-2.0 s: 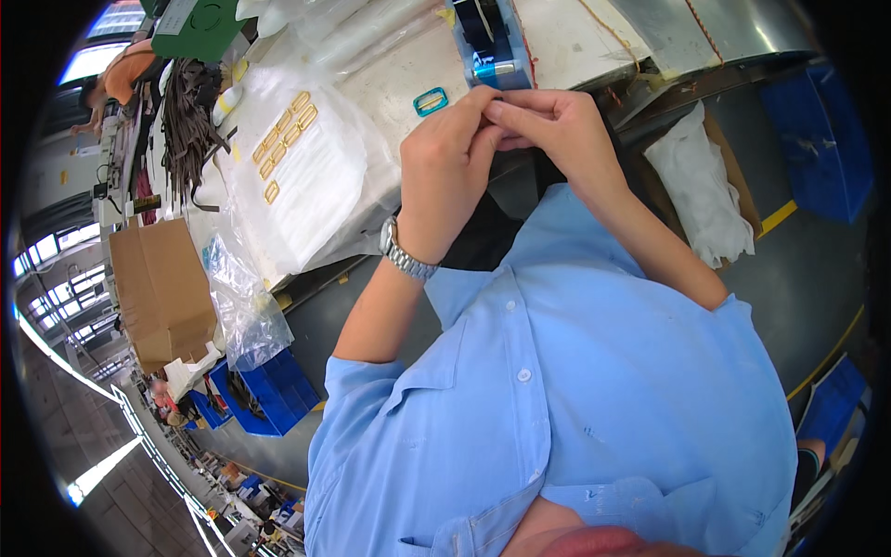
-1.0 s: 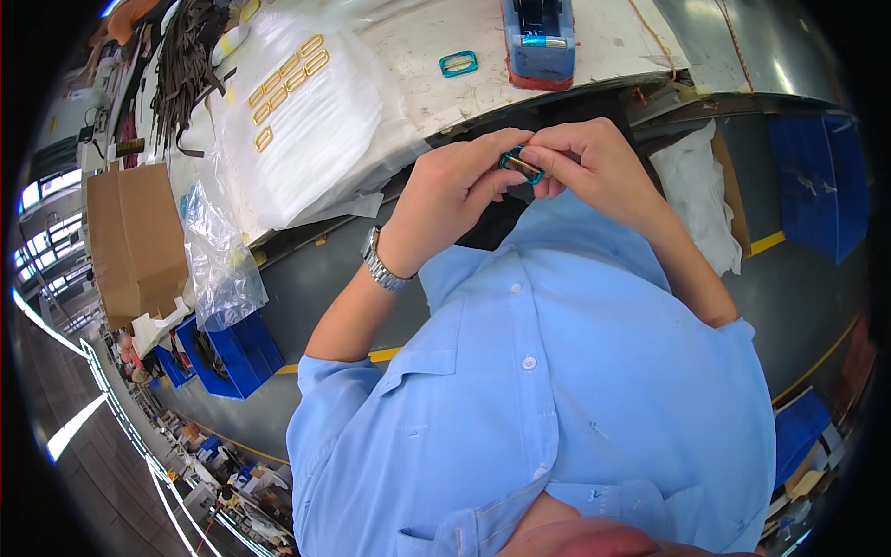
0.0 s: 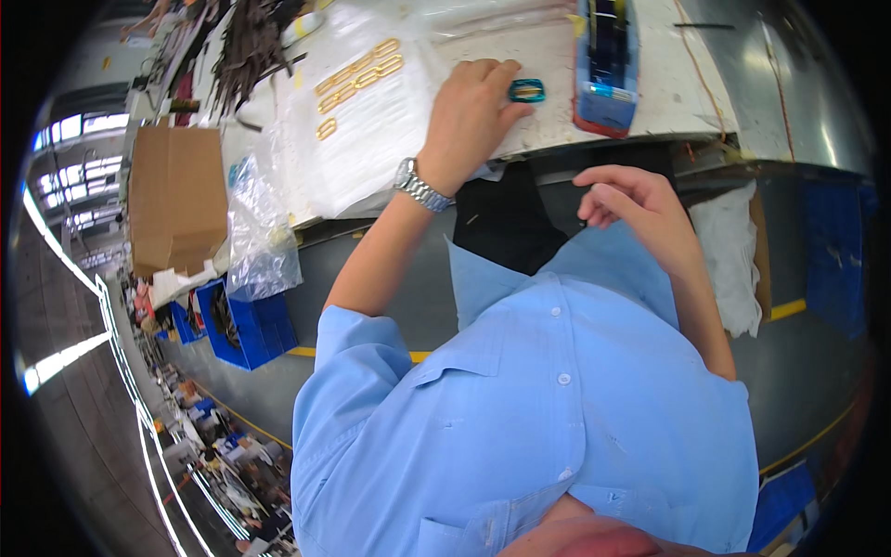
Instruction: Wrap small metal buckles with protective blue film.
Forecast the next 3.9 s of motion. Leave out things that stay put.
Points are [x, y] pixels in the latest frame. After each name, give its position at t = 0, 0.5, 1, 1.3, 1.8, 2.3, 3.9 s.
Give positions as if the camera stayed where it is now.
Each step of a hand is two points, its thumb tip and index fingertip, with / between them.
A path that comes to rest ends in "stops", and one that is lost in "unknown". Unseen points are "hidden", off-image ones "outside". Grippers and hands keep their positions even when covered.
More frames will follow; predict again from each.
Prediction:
small gold metal buckle: [327, 128] hidden hidden hidden [317, 106] [546, 166] [598, 159]
strip of blue protective film: hidden [610, 94] [612, 88] [600, 91] [602, 82] [608, 150] [597, 116]
left hand: [524, 103]/[517, 70] [341, 138]/[338, 139] [331, 121]/[329, 119] [324, 134]/[324, 127] [316, 104]/[314, 103] [524, 149]/[529, 154] [577, 138]/[588, 146]
right hand: [600, 186]/[580, 183] [648, 101]/[631, 94] [634, 82]/[616, 90] [617, 85]/[606, 87] [604, 87]/[599, 84] [611, 165]/[600, 172] [599, 190]/[602, 151]

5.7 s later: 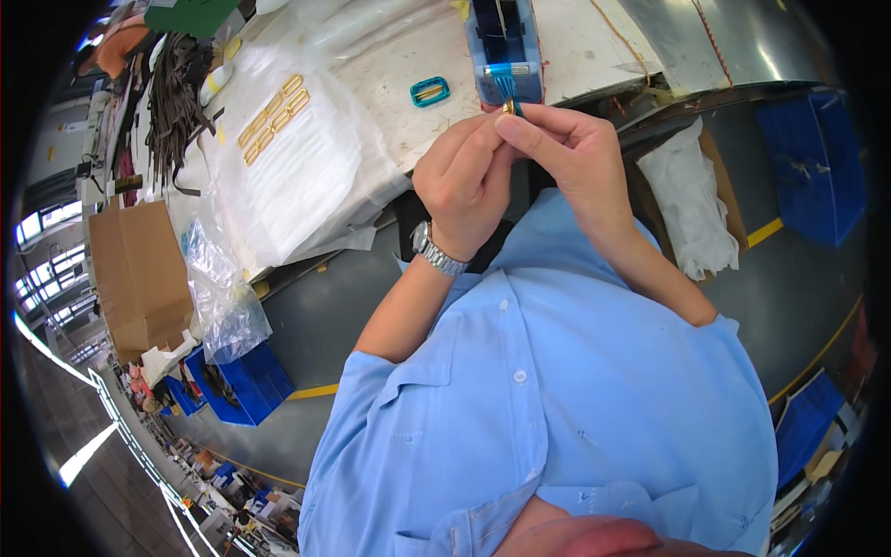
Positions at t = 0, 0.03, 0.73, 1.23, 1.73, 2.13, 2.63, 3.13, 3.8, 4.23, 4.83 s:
left hand: [506, 127]/[505, 121] [506, 129]/[506, 123] [500, 153]/[506, 146] [503, 127]/[501, 139] [500, 114]/[485, 134] [498, 100]/[480, 124] [488, 131]/[485, 115] [497, 143]/[499, 148] [503, 123]/[502, 118] [503, 111]/[504, 115] [502, 108]/[504, 120]
right hand: [508, 122]/[496, 114] [509, 123]/[496, 117] [510, 138]/[490, 146] [519, 157]/[500, 135] [496, 147]/[491, 102] [495, 139]/[494, 99] [497, 127]/[489, 108] [503, 142]/[499, 138] [522, 120]/[506, 106] [514, 130]/[500, 100] [511, 135]/[503, 116]

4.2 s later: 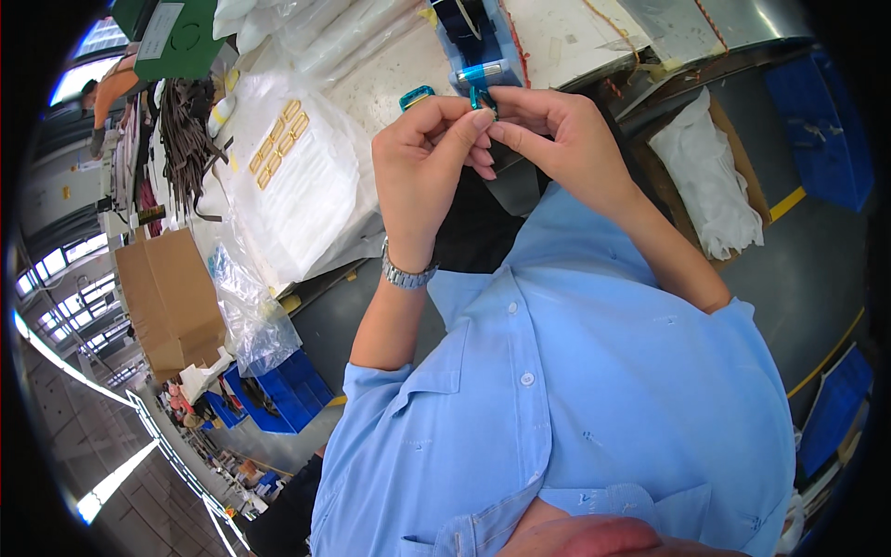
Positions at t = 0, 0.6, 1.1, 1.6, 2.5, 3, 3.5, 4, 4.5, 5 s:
small gold metal buckle: [483, 102] [490, 116] [495, 127] [480, 193] [417, 112] [423, 94] [431, 93] [420, 97] stops
small gold metal buckle: [263, 178] [263, 178] [263, 178] [263, 178] [263, 178] [263, 178] [263, 178] [265, 173] [268, 168] [246, 160]
strip of blue protective film: [475, 82] [480, 89] hidden hidden hidden hidden hidden hidden [501, 57] [489, 53]
left hand: [482, 113]/[486, 116] [480, 110]/[486, 121] [492, 121]/[495, 139] [462, 177]/[471, 196] [424, 132]/[413, 102] [425, 109]/[418, 81] [430, 107]/[425, 81] [302, 138]/[296, 132] [266, 174]/[263, 173] [248, 171]/[249, 167]
right hand: [498, 129]/[482, 101] [495, 135]/[487, 117] [496, 146]/[485, 145] [494, 178]/[488, 190] [468, 138]/[459, 151] [493, 161]/[478, 162] [518, 154]/[502, 151] [604, 70]/[581, 56] [517, 38]/[519, 45] [483, 50]/[496, 47]

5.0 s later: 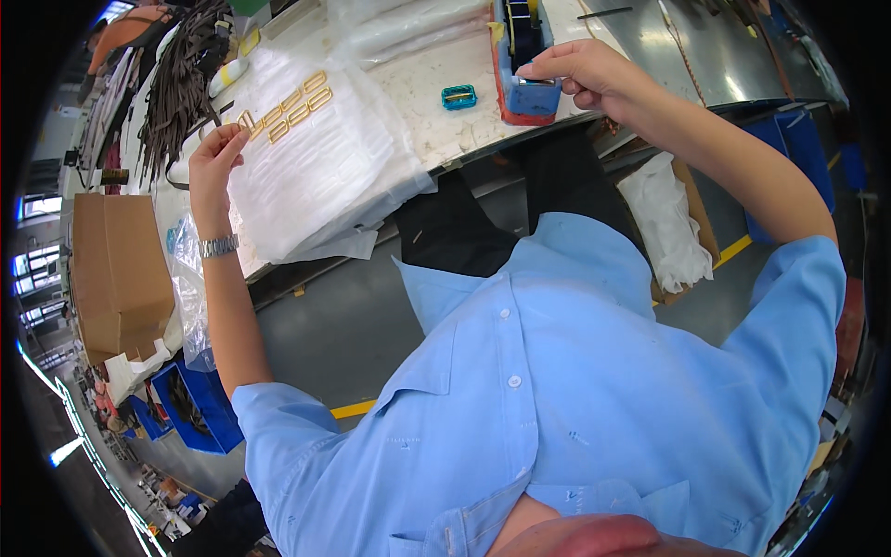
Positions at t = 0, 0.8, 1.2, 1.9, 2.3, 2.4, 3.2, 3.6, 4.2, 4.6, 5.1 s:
small gold metal buckle: [248, 123] [517, 166] [525, 180] [527, 177] [530, 176] [528, 177] [522, 187] [520, 172] [526, 156] [529, 145] [520, 131]
strip of blue protective film: [523, 75] [525, 147] [525, 149] [521, 137] [520, 133] [519, 133] [515, 132] [515, 119] [522, 118] [524, 112] [517, 97]
left hand: [245, 135]/[246, 133] [512, 175]/[507, 171] [529, 193]/[525, 191] [525, 185]/[519, 188] [527, 176]/[524, 169] [527, 176]/[525, 167] [512, 167]/[516, 173] [513, 148]/[514, 171] [512, 165]/[507, 168] [523, 165]/[524, 154] [518, 111]/[512, 132]
right hand: [522, 71]/[529, 72] [537, 199]/[526, 203] [536, 205]/[516, 199] [529, 202]/[513, 194] [530, 201]/[515, 190] [531, 201]/[514, 191] [529, 213]/[522, 193] [523, 193]/[522, 133] [528, 172]/[521, 138] [532, 160]/[522, 142] [528, 155]/[515, 136]

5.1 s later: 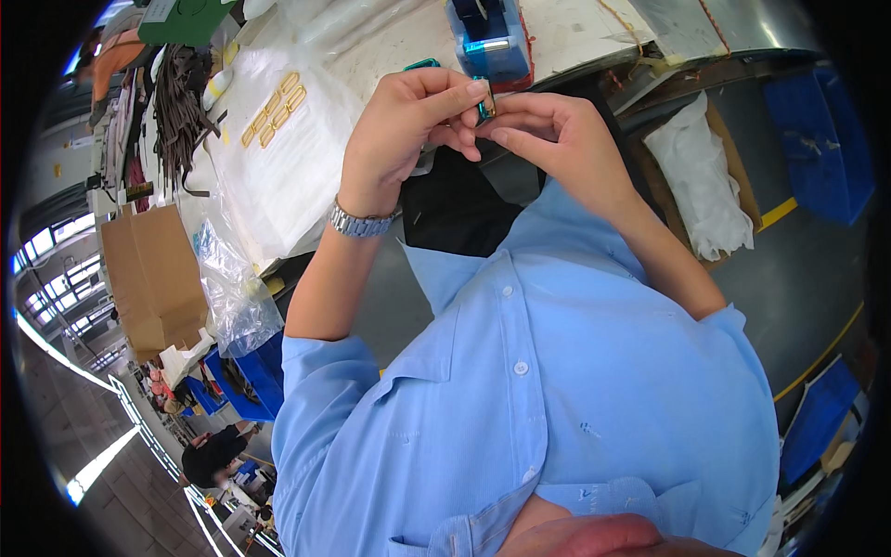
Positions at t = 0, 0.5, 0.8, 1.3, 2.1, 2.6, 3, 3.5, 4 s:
small gold metal buckle: [484, 104] [475, 95] [475, 115] [484, 106] [484, 78] [480, 77] [500, 111] [487, 168] [472, 138]
left hand: [479, 81]/[479, 105] [465, 70]/[453, 100] [470, 86]/[471, 112] [469, 124]/[464, 116] [486, 94]/[485, 87] [477, 85]/[487, 90] [491, 113]/[500, 125] [478, 150]/[482, 170] [474, 155]/[465, 121]
right hand: [499, 130]/[487, 107] [478, 121]/[470, 78] [476, 136]/[470, 104] [484, 125]/[479, 102] [501, 84]/[484, 81] [491, 99]/[476, 75] [504, 129]/[499, 113] [507, 141]/[496, 146] [487, 129]/[480, 127]

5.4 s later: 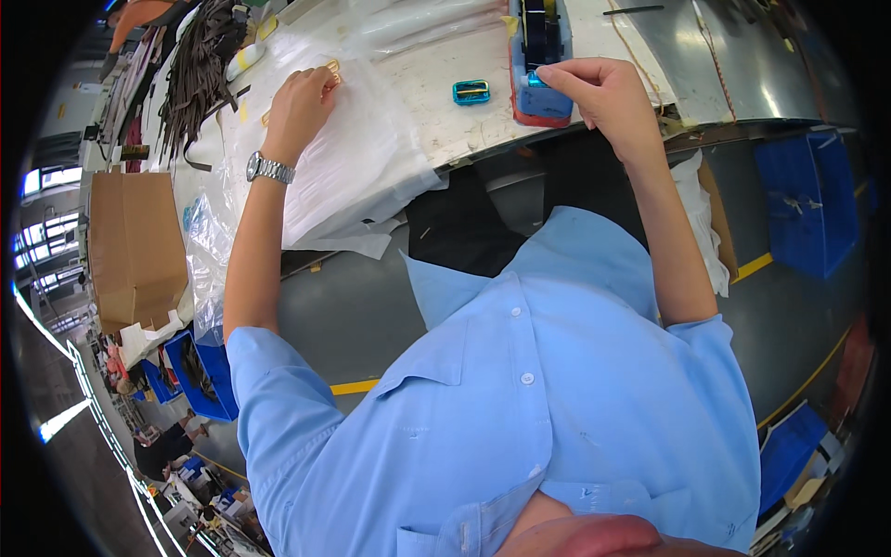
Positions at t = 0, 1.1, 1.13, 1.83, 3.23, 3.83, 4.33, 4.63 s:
small gold metal buckle: [334, 79] [532, 177] [533, 179] [540, 185] [539, 177] [543, 162] [547, 155] [551, 153]
strip of blue protective film: [536, 78] [542, 147] [542, 149] [539, 142] [538, 130] [539, 116] stops
left hand: [331, 87]/[330, 83] [508, 174]/[519, 170] [508, 175]/[519, 172] [521, 176]/[527, 182] [518, 169]/[527, 175] [514, 155]/[532, 165] [536, 181]/[537, 169] [537, 174]/[539, 167]
right hand: [542, 73]/[543, 76] [548, 202]/[546, 204] [549, 203]/[546, 204] [548, 206]/[542, 202] [534, 203]/[537, 156] [530, 188]/[529, 153] [540, 168]/[526, 158] [544, 163]/[530, 167]

